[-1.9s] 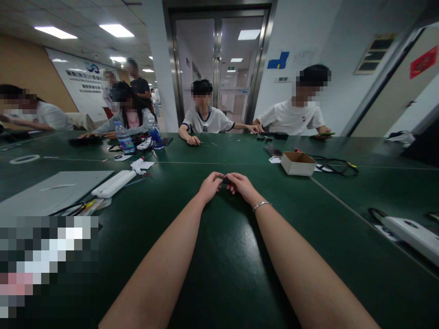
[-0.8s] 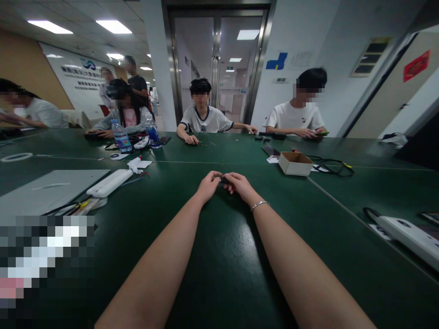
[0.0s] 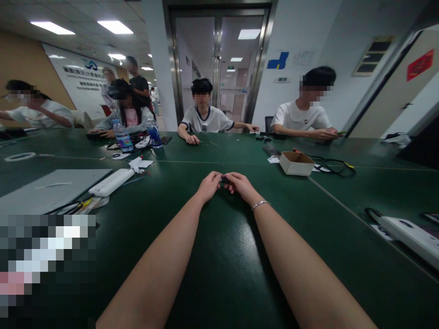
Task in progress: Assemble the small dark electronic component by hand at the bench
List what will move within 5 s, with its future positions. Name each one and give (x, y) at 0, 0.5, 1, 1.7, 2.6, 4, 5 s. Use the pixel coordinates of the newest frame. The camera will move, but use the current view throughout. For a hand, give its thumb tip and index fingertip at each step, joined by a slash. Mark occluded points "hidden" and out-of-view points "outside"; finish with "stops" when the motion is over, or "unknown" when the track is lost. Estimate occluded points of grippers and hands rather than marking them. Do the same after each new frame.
left hand: (220, 176)/(223, 177) (222, 180)/(222, 177) (220, 178)/(220, 177) (219, 177)/(219, 176) (222, 176)/(220, 177) (218, 176)/(218, 186) (222, 175)/(220, 183)
right hand: (224, 174)/(223, 178) (226, 174)/(224, 178) (225, 177)/(225, 174) (224, 177)/(224, 174) (224, 182)/(224, 175) (220, 184)/(219, 181) (220, 182)/(221, 181)

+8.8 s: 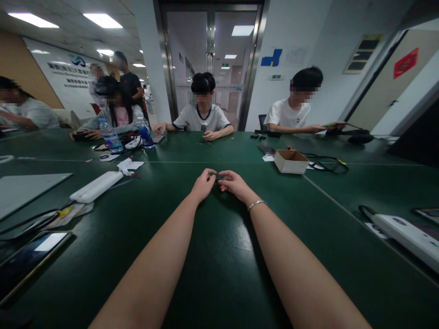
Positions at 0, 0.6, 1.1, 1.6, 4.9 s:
right hand: (217, 182)/(219, 175) (220, 173)/(221, 177) (220, 181)/(220, 175) (220, 182)/(219, 176) (215, 185)/(214, 180)

